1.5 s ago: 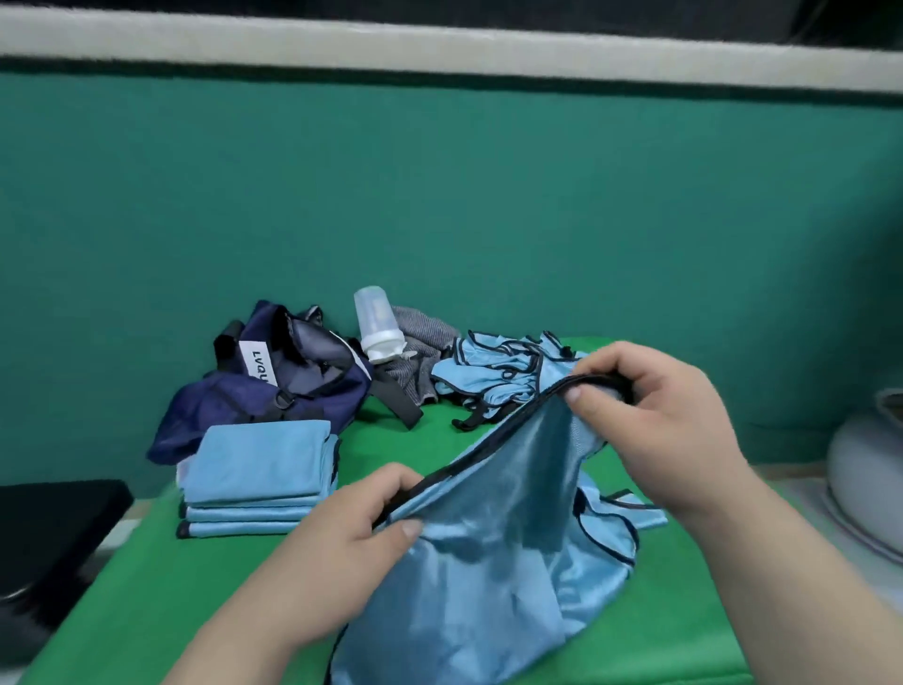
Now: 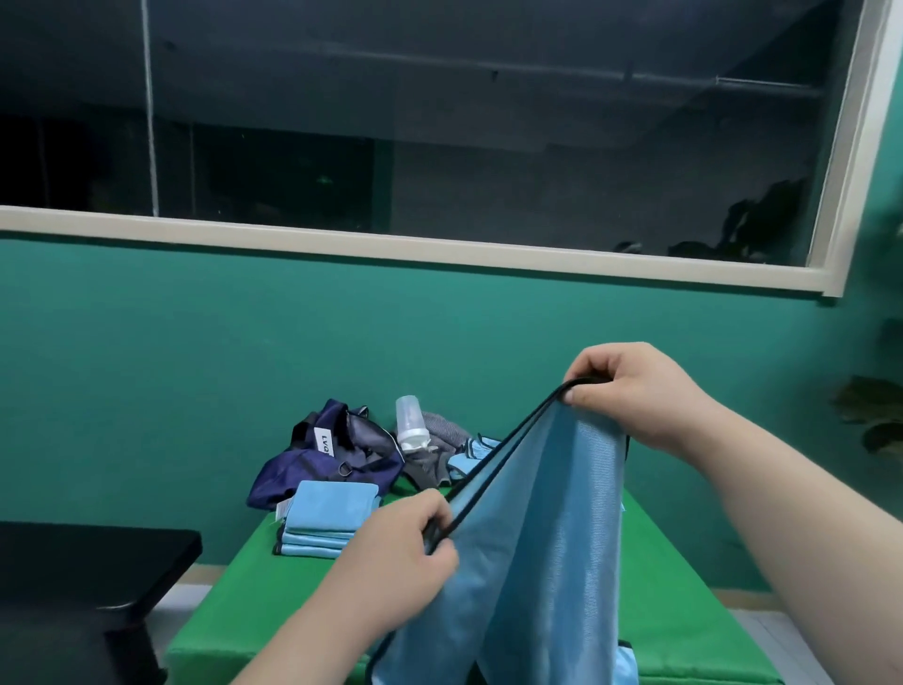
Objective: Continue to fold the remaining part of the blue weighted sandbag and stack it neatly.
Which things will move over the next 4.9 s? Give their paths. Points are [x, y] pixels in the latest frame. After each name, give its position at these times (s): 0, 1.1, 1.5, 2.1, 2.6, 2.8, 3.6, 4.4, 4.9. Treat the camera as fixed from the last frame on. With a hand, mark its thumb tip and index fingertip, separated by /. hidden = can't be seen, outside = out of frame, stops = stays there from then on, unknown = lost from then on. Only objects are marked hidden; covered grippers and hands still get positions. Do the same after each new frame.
light blue vest with black trim: [522, 565] [496, 581] [496, 594] [488, 460] [510, 378] [521, 443] [523, 626] outside [529, 657]
left hand: [445, 541]/[439, 538] [356, 445]/[378, 453] [354, 482]/[353, 483] [382, 371]/[385, 372] [403, 308]/[408, 305] [396, 414]/[400, 413] [365, 612]/[373, 605] [358, 632]/[358, 628] [380, 583]/[388, 581]
right hand: [564, 395]/[568, 399] [666, 458]/[678, 446] [671, 481]/[669, 472] [606, 370]/[603, 367] [645, 310]/[642, 304] [658, 420]/[655, 413] [713, 609]/[687, 599] [797, 656]/[750, 630] [678, 572]/[656, 564]

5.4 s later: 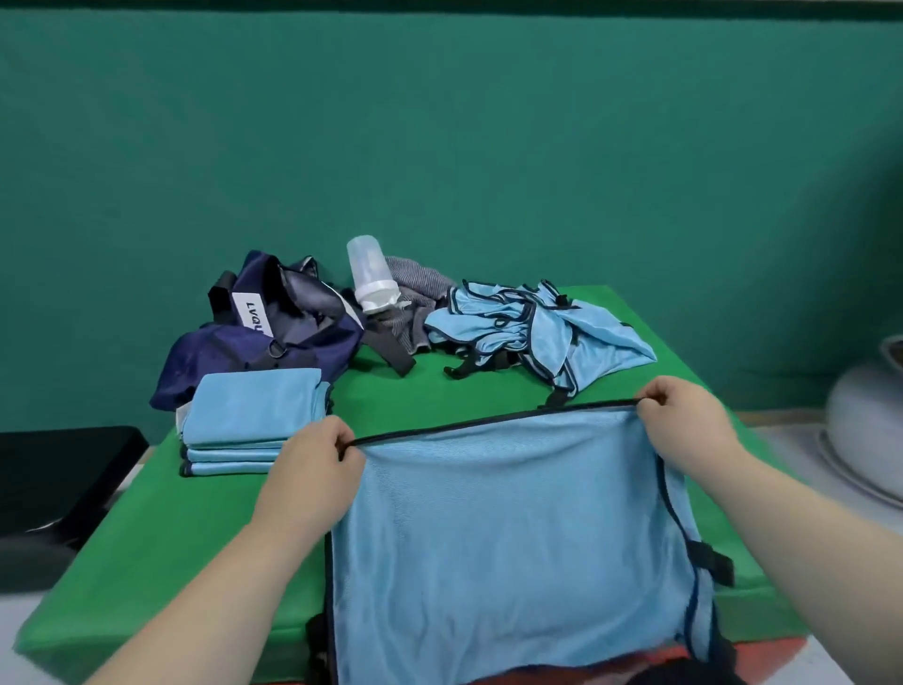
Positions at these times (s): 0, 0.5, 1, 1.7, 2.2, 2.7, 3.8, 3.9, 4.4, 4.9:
light blue vest with black trim: [511, 548] [519, 525] [529, 517] [509, 483] [488, 485] [490, 485] [495, 490] [496, 490] [499, 492] [482, 487]
left hand: [349, 446]/[352, 452] [385, 464]/[395, 462] [405, 446]/[413, 440] [389, 443]/[389, 439] [362, 433]/[377, 421] [372, 428]/[383, 415] [370, 423]/[368, 393] [369, 422]/[371, 393] [389, 434]/[396, 436] [381, 409]/[384, 412]
right hand: [650, 403]/[638, 406] [619, 427]/[608, 428] [617, 420]/[612, 409] [416, 419]/[411, 415] [415, 429]/[415, 428] [423, 427]/[419, 423] [418, 419]/[415, 414] [419, 419]/[418, 414] [435, 413]/[426, 407] [456, 418]/[452, 421]

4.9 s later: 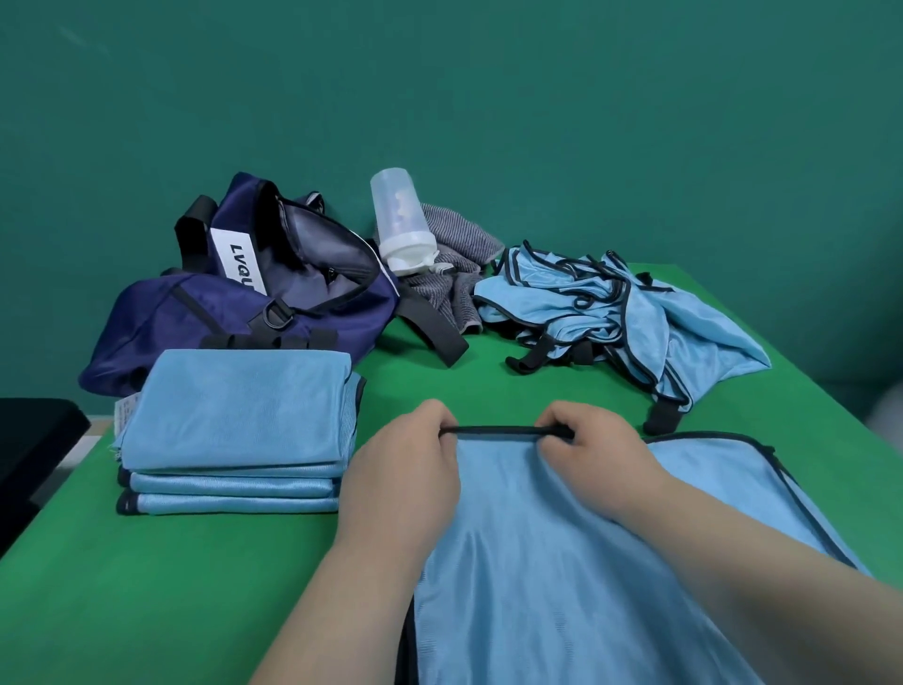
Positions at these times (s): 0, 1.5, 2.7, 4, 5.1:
light blue vest with black trim: [607, 558] [614, 580] [672, 614] [662, 614] [694, 631]
left hand: [446, 423]/[450, 426] [538, 501]/[500, 416] outside outside outside
right hand: [545, 437]/[539, 442] [683, 458]/[696, 416] outside outside outside

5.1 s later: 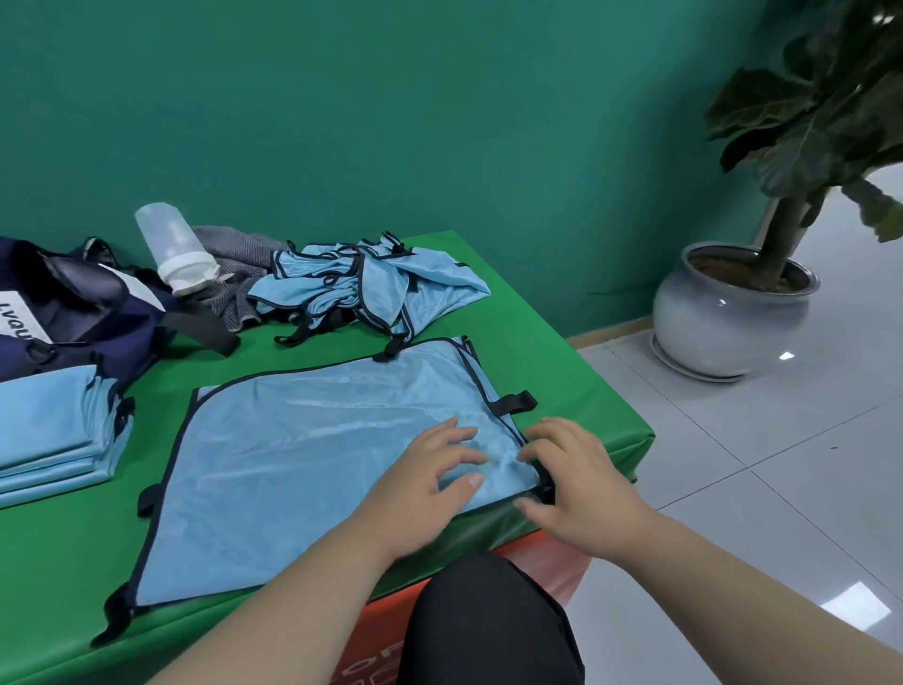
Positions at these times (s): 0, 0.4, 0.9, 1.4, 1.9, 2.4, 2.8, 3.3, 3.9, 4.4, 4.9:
light blue vest with black trim: [325, 463] [345, 454] [347, 456] [341, 449] [321, 501] [320, 501] [326, 469] [338, 453] [338, 459] [318, 464] [302, 461]
left hand: [477, 473]/[491, 459] [290, 614]/[284, 568] [183, 591]/[190, 573] [130, 569]/[149, 558] [72, 639]/[67, 646] [76, 610]/[85, 599] [116, 493]/[117, 483] [222, 456]/[228, 438] [224, 488]/[237, 440] [192, 489]/[217, 435] [186, 508]/[192, 442]
right hand: [518, 501]/[519, 462] [525, 499]/[519, 476] [537, 489]/[534, 473] [549, 464]/[545, 461] [563, 474]/[566, 466] [541, 445]/[538, 439] [496, 385]/[496, 381] [432, 383]/[430, 357] [425, 411]/[442, 370] [428, 405]/[450, 362] [264, 487]/[264, 445]

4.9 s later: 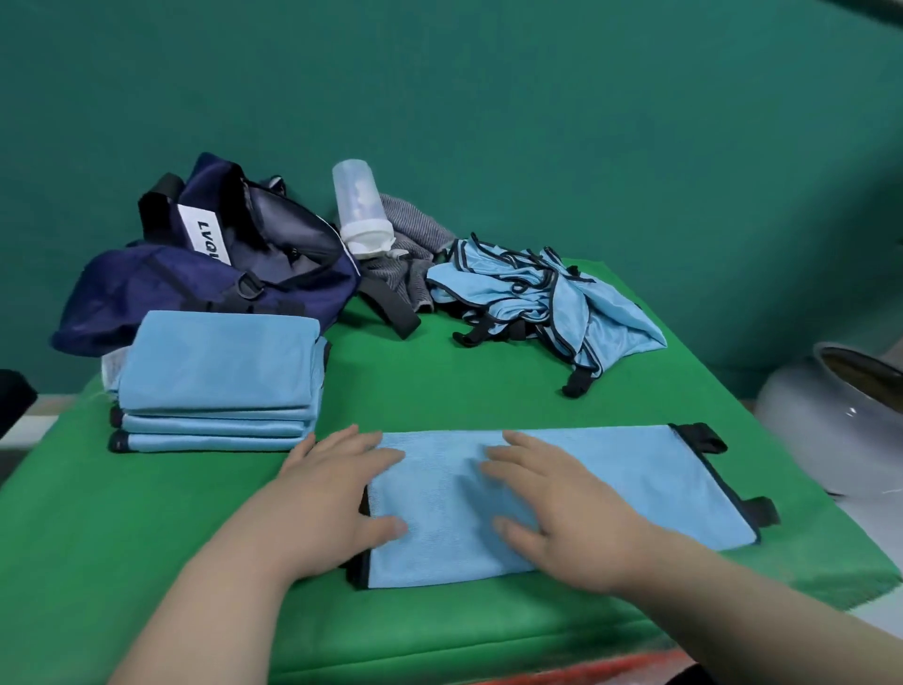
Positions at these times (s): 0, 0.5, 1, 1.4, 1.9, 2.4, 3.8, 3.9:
light blue vest with black trim: [543, 501] [529, 502] [521, 505] [517, 506] [555, 467] [669, 483] [504, 463] [498, 451]
left hand: [411, 518]/[409, 438] [343, 463]/[374, 425] [327, 466]/[372, 427] [344, 456]/[380, 431] [442, 485]/[441, 425] [549, 451]/[532, 429] [430, 368]/[433, 339] [426, 363]/[431, 337]
right hand: [499, 520]/[479, 463] [377, 582]/[377, 544] [381, 572]/[388, 565] [383, 482]/[392, 489] [550, 385]/[542, 396] [746, 360]/[689, 350] [543, 349]/[549, 335] [529, 341]/[533, 330]

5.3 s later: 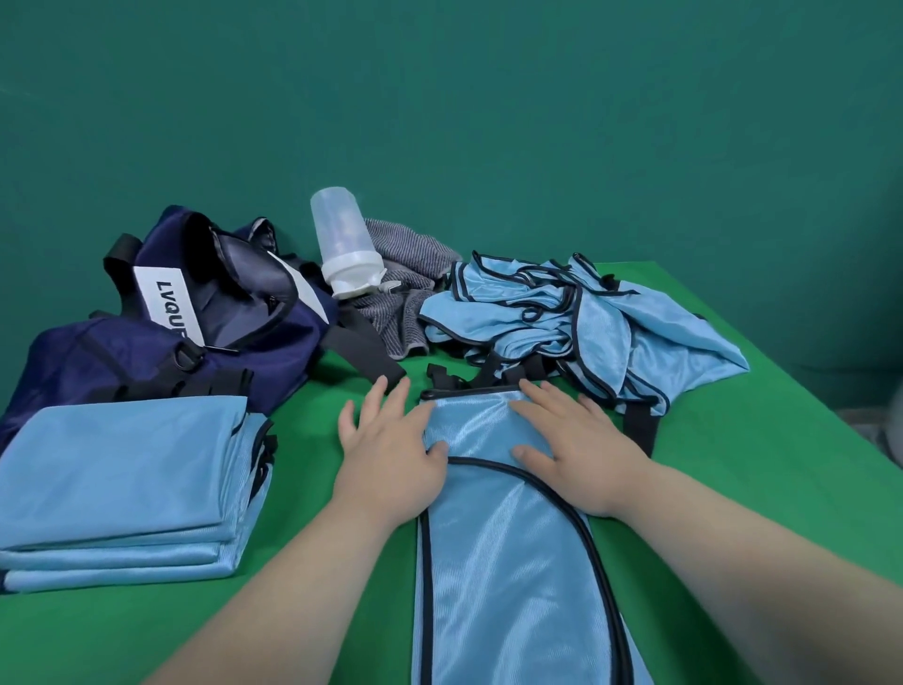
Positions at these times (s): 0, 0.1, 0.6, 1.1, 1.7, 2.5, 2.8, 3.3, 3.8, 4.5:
light blue vest with black trim: [515, 572] [515, 575] [531, 657] outside outside outside outside outside outside outside
left hand: [440, 429]/[434, 391] [439, 428]/[435, 392] [456, 594]/[464, 564] outside outside outside outside outside outside outside
right hand: [515, 446]/[511, 394] [519, 440]/[512, 394] [588, 524]/[556, 498] outside outside outside outside outside outside outside

